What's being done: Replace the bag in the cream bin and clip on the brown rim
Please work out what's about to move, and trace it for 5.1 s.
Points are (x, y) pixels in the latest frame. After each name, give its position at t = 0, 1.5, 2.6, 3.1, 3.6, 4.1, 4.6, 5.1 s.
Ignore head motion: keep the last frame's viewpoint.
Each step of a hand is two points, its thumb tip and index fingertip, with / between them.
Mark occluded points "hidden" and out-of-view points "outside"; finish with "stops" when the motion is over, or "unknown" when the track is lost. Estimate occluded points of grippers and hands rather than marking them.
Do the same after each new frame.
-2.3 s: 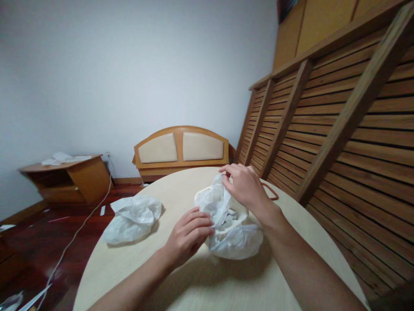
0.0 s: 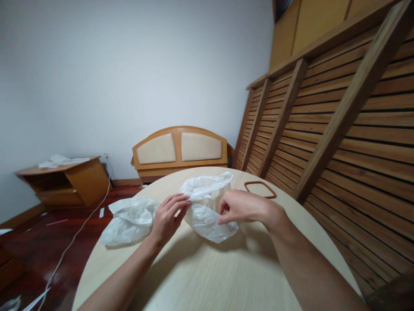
white plastic bag: (208, 207) (203, 202) (201, 204) (207, 202) (202, 194) (207, 192) (208, 193) (210, 197)
left hand: (187, 206)/(191, 205) (185, 204)/(187, 205) (188, 202)/(186, 188) (206, 184)/(206, 187) (184, 169)/(185, 172) (191, 173)/(192, 178) (188, 172)/(190, 175) (192, 174)/(193, 176)
right hand: (221, 223)/(223, 221) (222, 189)/(217, 184) (211, 198)/(210, 198) (217, 190)/(213, 177) (229, 185)/(227, 184) (244, 168)/(247, 167) (242, 169)/(246, 166) (233, 171)/(235, 166)

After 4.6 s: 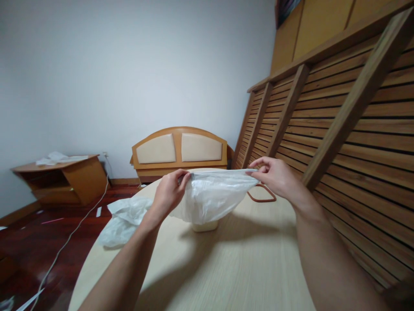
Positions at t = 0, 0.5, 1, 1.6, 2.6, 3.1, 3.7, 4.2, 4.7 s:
white plastic bag: (210, 195) (213, 199) (212, 206) (208, 203) (203, 207) (209, 206) (211, 202) (216, 202) (218, 201)
left hand: (191, 174)/(192, 177) (195, 176)/(196, 178) (210, 188)/(210, 189) (197, 178)/(196, 181) (209, 181)/(203, 186) (213, 185)/(211, 189) (211, 181)/(208, 181) (217, 190)/(213, 174) (215, 192)/(210, 186)
right hand: (245, 172)/(249, 169) (236, 175)/(238, 169) (216, 186)/(215, 188) (223, 189)/(222, 187) (208, 206)/(202, 210) (215, 193)/(210, 177) (215, 192)/(208, 180) (216, 188)/(216, 182) (214, 187)/(222, 185)

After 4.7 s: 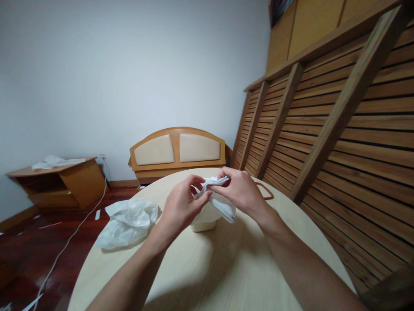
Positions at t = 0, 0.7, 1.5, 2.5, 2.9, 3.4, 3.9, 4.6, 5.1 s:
white plastic bag: (213, 200) (205, 196) (221, 176) (231, 190) (230, 199) (232, 205) (234, 200) (227, 176) (237, 176)
small cream bin: (204, 216) (204, 216) (201, 208) (209, 206) (209, 206) (208, 206) (208, 205) (208, 204) (201, 197)
left hand: (210, 191)/(205, 186) (199, 180)/(195, 178) (207, 195)/(194, 165) (208, 200)/(211, 194) (209, 203)/(215, 202) (208, 202)/(210, 197) (209, 200)/(203, 203) (206, 198)/(198, 195) (199, 193)/(194, 191)
right hand: (209, 186)/(217, 184) (200, 210)/(208, 192) (231, 159)/(236, 153) (243, 172)/(250, 187) (218, 200)/(215, 170) (222, 206)/(213, 186) (230, 187)/(214, 181) (240, 156)/(237, 154) (248, 151)/(246, 148)

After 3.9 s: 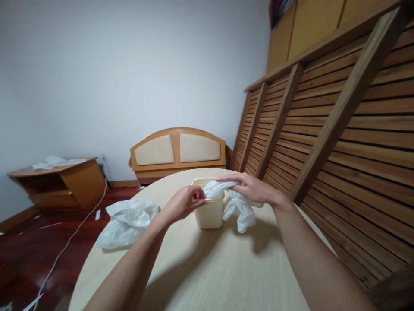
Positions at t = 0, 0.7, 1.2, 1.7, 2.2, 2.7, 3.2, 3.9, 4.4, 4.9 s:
white plastic bag: (234, 200) (228, 177) (237, 176) (241, 204) (233, 215) (229, 221) (228, 235) (232, 252) (224, 251) (228, 257)
small cream bin: (208, 206) (208, 204) (202, 197) (197, 192) stops
left hand: (210, 201)/(204, 203) (207, 198)/(198, 195) (199, 193)/(194, 191) (192, 189)/(193, 186) (214, 224)/(208, 208) (195, 212)/(197, 216) (217, 250)/(214, 212) (210, 236)/(211, 217) (203, 233)/(206, 227) (221, 288)/(220, 223)
right hand: (230, 187)/(214, 181) (241, 156)/(237, 155) (248, 152)/(246, 148) (234, 171)/(229, 168) (221, 187)/(216, 185) (228, 209)/(231, 208) (225, 237)/(212, 222) (225, 211)/(231, 211) (222, 219)/(220, 218) (212, 210)/(212, 211)

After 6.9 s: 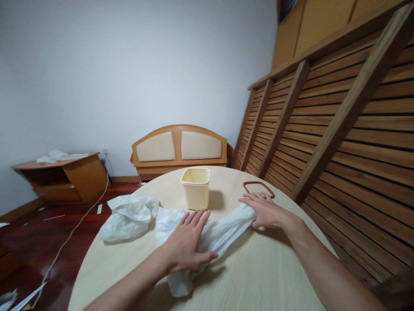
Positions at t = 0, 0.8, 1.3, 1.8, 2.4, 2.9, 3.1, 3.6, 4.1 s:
white plastic bag: (204, 238) (182, 235) (178, 234) (176, 233) (175, 231) (174, 232) (174, 232) stops
left hand: (214, 257)/(211, 213) (218, 248)/(216, 225) (199, 241)/(204, 236) (215, 244)/(215, 217) (215, 239)/(211, 237) (210, 232)/(208, 232) (206, 230)/(206, 231) (204, 230)/(206, 231) (211, 237)/(216, 216)
right hand: (253, 225)/(239, 203) (228, 230)/(219, 230) (232, 238)/(227, 234) (240, 219)/(233, 221) (245, 215)/(240, 218) (251, 211)/(243, 213) (246, 224)/(237, 212) (223, 229)/(214, 228) (223, 230)/(218, 227)

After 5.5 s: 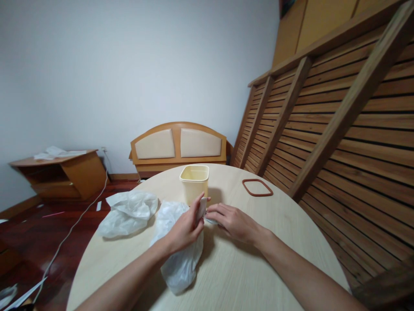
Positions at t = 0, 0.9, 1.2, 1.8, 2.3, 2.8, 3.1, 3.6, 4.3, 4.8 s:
white plastic bag: (182, 249) (187, 248) (188, 248) (190, 252) (190, 252) (191, 251) (191, 251) (192, 251) (192, 250) (193, 247)
left hand: (202, 220)/(205, 194) (201, 221)/(202, 216) (199, 221)/(203, 215) (202, 228)/(208, 223) (206, 225)/(209, 213) (202, 220)/(209, 204) (202, 219)/(209, 207) (210, 221)/(210, 209) (203, 214)/(204, 210) (200, 212)/(203, 204)
right hand: (215, 221)/(204, 220) (218, 221)/(210, 220) (214, 225)/(207, 225) (215, 224)/(211, 217) (214, 214)/(212, 214) (212, 224)/(211, 217) (212, 224)/(206, 210) (213, 220)/(210, 216) stops

